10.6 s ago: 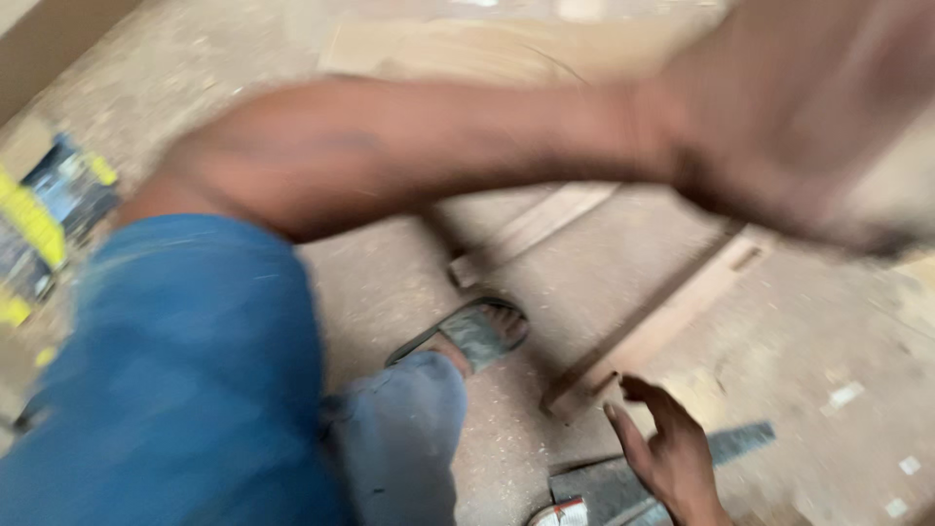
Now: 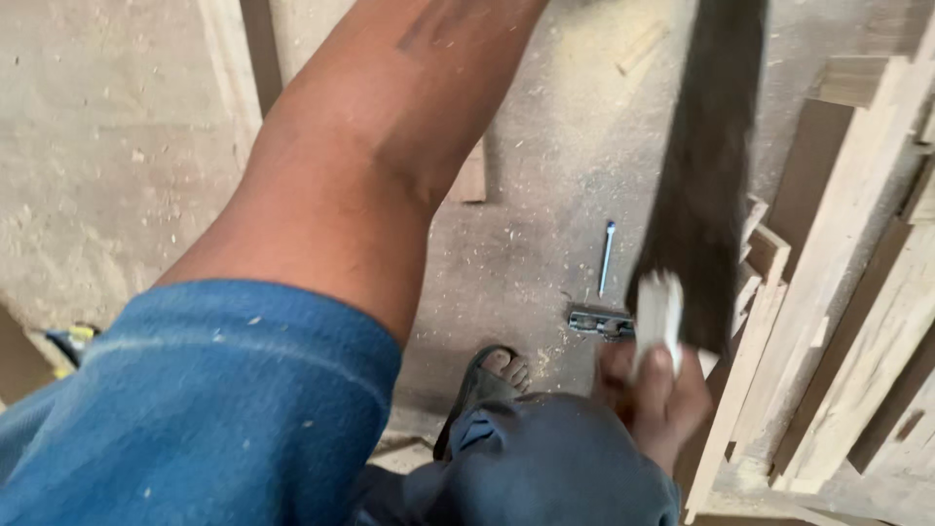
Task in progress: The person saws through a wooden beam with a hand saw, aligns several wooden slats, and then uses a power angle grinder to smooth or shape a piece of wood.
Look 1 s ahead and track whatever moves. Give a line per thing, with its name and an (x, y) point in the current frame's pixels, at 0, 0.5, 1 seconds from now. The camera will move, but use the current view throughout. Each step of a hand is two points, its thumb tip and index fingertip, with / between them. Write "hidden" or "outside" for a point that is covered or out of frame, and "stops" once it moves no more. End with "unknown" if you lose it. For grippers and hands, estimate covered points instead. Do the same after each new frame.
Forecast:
hand saw with white handle: (701, 175) (689, 79) (737, 236)
right hand: (667, 341)/(637, 336) (696, 118)/(664, 126) (648, 401)/(622, 385)

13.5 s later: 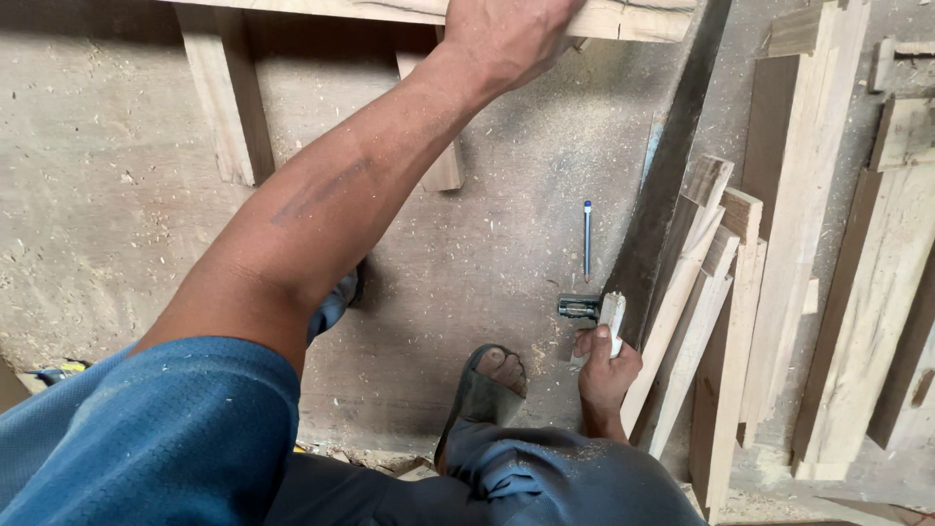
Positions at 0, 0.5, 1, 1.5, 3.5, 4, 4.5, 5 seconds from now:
hand saw with white handle: (660, 183) (663, 166) (661, 176) (660, 175) (646, 161) stops
pale wooden beam with dark grain streaks: (394, 7) outside outside (263, 4) hidden hidden outside outside
left hand: (553, 2)/outside (547, 5)/outside (567, 6)/outside (556, 39)/(562, 15) unknown
right hand: (604, 324)/(582, 346) (601, 328)/(584, 343) (598, 324)/(585, 334) (599, 321)/(581, 340) (276, 4)/outside (284, 9)/outside (257, 14)/outside (441, 31)/outside

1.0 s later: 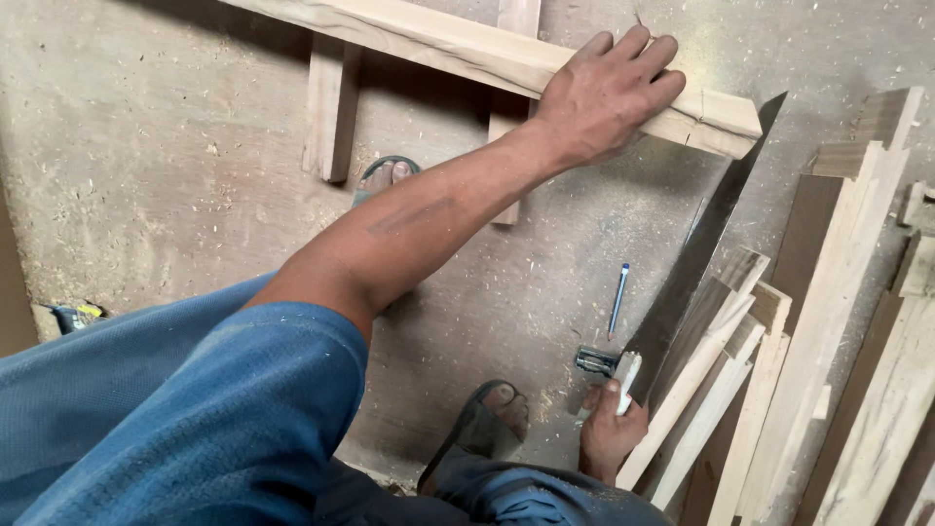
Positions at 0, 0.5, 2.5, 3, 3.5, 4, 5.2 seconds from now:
hand saw with white handle: (694, 256) (693, 255) (685, 239) stops
pale wooden beam with dark grain streaks: (438, 44) (385, 36) hidden hidden outside outside hidden
left hand: (649, 94)/(657, 81) (632, 118)/(643, 100) unknown
right hand: (614, 380)/(598, 388) (614, 378)/(592, 393) (402, 38)/outside (408, 44)/outside (391, 43)/outside (543, 91)/outside (549, 89)/(583, 12)

